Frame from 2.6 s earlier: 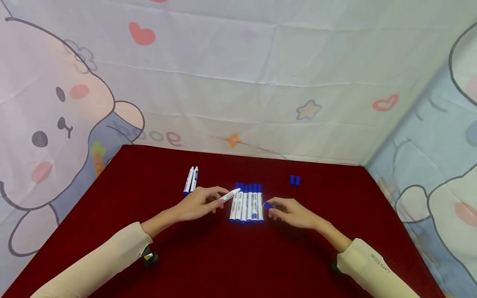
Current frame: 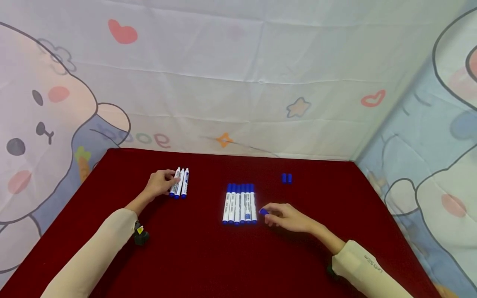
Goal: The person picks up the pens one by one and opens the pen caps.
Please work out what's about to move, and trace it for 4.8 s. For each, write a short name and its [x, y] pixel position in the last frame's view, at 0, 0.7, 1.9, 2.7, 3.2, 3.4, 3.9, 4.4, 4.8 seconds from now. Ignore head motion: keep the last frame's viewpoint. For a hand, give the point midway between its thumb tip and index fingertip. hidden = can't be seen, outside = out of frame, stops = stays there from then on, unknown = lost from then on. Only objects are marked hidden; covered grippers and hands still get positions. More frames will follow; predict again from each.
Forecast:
blue pen cap: [263, 212] [263, 210] [283, 184] [296, 171] [294, 177] stops
left hand: [180, 174] [179, 172] [212, 197] [215, 204] [218, 204] stops
right hand: [260, 210] [261, 209] [279, 184] [292, 170] [290, 174] [290, 174] [289, 175] [290, 173] [271, 183]

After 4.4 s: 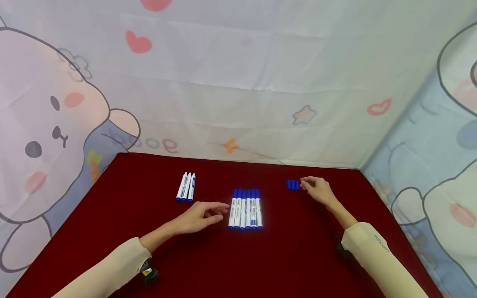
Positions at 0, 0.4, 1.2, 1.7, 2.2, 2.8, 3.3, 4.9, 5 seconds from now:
white marker pen: [233, 211] [233, 211] [233, 211] [233, 211] [232, 210] [223, 206] [227, 210] [219, 203] [227, 204]
blue pen cap: [235, 194] [235, 194] [235, 194] [235, 194] [236, 193] [233, 194] [241, 205] [277, 202] [270, 204]
left hand: [225, 207] [226, 206] [226, 204] [230, 198] [233, 202] [227, 203] [230, 208] [224, 201] [230, 202]
right hand: [296, 179] [277, 189] [270, 206] [271, 209] [271, 209] [271, 211] [267, 210] [269, 204] [266, 205]

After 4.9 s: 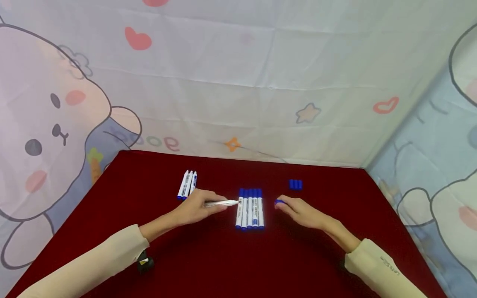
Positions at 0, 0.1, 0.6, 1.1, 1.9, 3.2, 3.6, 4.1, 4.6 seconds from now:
white marker pen: [220, 203] [228, 203] [221, 216] [211, 202] [181, 186] [177, 184] stops
blue pen cap: [279, 202] [271, 204] [271, 214] [273, 216] [274, 218] [273, 220] [274, 221] [279, 220] [286, 208]
left hand: [225, 201] [231, 202] [227, 210] [217, 194] [187, 177] [183, 174] [182, 173] [196, 170] [219, 190]
right hand: [271, 204] [267, 205] [266, 212] [270, 214] [269, 217] [268, 219] [269, 220] [274, 218] [282, 207]

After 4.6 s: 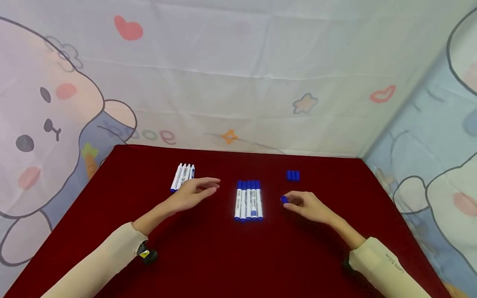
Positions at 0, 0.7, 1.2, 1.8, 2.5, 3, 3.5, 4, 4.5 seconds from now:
blue pen cap: [284, 199] [300, 170] [286, 183] [282, 184] [284, 192] [283, 189] [306, 167] [302, 175] [301, 175]
left hand: [217, 183] [225, 200] [225, 203] [227, 204] [227, 204] stops
right hand: [280, 199] [294, 171] [292, 168] [277, 179] [279, 186] [277, 186] [299, 164] [297, 171] [296, 172]

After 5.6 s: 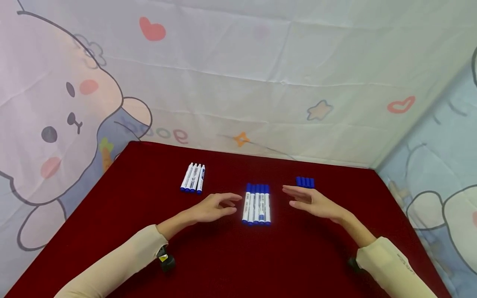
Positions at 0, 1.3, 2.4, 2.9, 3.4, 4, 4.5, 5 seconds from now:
white marker pen: [247, 204] [245, 205] [243, 212] [244, 212] [245, 217] [233, 204] [227, 208] [214, 202]
blue pen cap: [249, 188] [248, 188] [262, 214] [261, 213] [260, 218] [279, 204] [275, 205] [277, 210]
left hand: [237, 200] [245, 199] [247, 212] [249, 210] [247, 214] [231, 203] [229, 206] [219, 197]
right hand: [283, 192] [275, 209] [265, 202] [257, 214] [258, 221] [277, 208] [272, 205] [274, 208]

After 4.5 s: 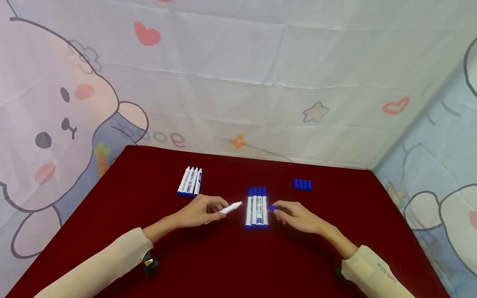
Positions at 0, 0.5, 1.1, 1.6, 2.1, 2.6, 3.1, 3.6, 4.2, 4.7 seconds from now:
white marker pen: [224, 211] [211, 205] [184, 186] [176, 175] [176, 179] stops
blue pen cap: [273, 208] [275, 212] [278, 216] [275, 215] [275, 216] [277, 218] [282, 215] [296, 193] [320, 175] [315, 183]
left hand: [226, 209] [216, 201] [190, 181] [181, 167] [182, 171] [183, 171] [196, 168] [215, 185] [221, 198] [223, 201]
right hand: [269, 207] [272, 211] [274, 215] [272, 213] [271, 214] [274, 216] [278, 214] [291, 193] [312, 175] [309, 182]

